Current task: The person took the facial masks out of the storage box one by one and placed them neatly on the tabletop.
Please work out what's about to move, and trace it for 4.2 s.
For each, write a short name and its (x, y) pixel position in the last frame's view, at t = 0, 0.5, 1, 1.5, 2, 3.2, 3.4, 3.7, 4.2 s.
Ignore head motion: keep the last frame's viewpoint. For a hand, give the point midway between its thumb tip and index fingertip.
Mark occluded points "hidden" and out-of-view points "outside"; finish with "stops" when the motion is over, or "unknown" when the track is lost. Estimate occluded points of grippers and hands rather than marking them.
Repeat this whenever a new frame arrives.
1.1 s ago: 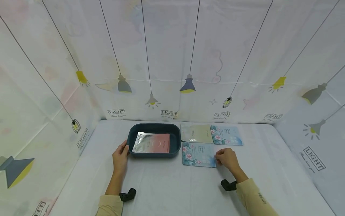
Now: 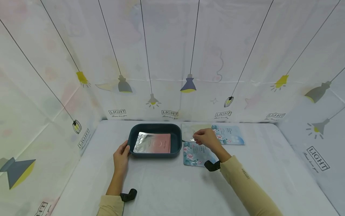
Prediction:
right hand: (197, 135) (182, 132) (170, 135) (169, 144) (169, 143) (167, 138) (166, 138) (166, 137) (169, 135)

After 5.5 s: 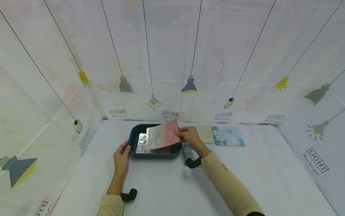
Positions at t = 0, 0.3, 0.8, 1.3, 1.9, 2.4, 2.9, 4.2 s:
pink and silver mask packet: (163, 136) (167, 135) (176, 133) (183, 134) (192, 131) (202, 133) (214, 138) (235, 153)
right hand: (181, 132) (185, 131) (194, 130) (202, 131) (212, 128) (222, 131) (235, 137) (253, 152)

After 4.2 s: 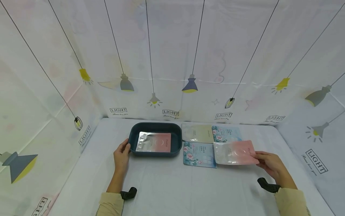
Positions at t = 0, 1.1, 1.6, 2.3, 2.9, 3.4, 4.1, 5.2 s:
right hand: (253, 152) (256, 159) (253, 155) (234, 145) (213, 138) (198, 132) (182, 130) (170, 140)

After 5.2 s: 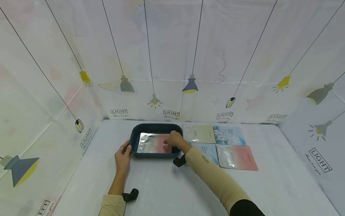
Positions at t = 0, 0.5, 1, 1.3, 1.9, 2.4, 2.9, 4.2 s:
pink and silver mask packet: (155, 143) (153, 143) (152, 143) (152, 143) (151, 142) (151, 142) (153, 139) (165, 134)
right hand: (171, 141) (170, 143) (170, 143) (170, 142) (170, 140) (169, 139) (171, 135) (184, 130)

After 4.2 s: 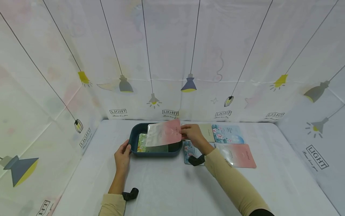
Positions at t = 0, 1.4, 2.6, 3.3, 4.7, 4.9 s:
pink and silver mask packet: (164, 133) (187, 137) (204, 154) (202, 169) (202, 179) (202, 179)
right hand: (183, 129) (208, 134) (224, 152) (222, 166) (228, 172) (227, 166)

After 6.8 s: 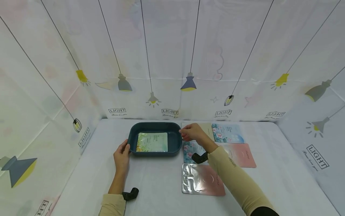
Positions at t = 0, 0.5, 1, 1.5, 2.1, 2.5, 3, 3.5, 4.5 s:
green floral mask packet: (152, 142) (152, 142) (152, 142) (151, 142) (148, 142) (147, 141) (147, 141) (149, 140) (157, 136)
right hand: (184, 131) (174, 131) (169, 138) (168, 141) (166, 140) (165, 139) (164, 138) (166, 135) (174, 132)

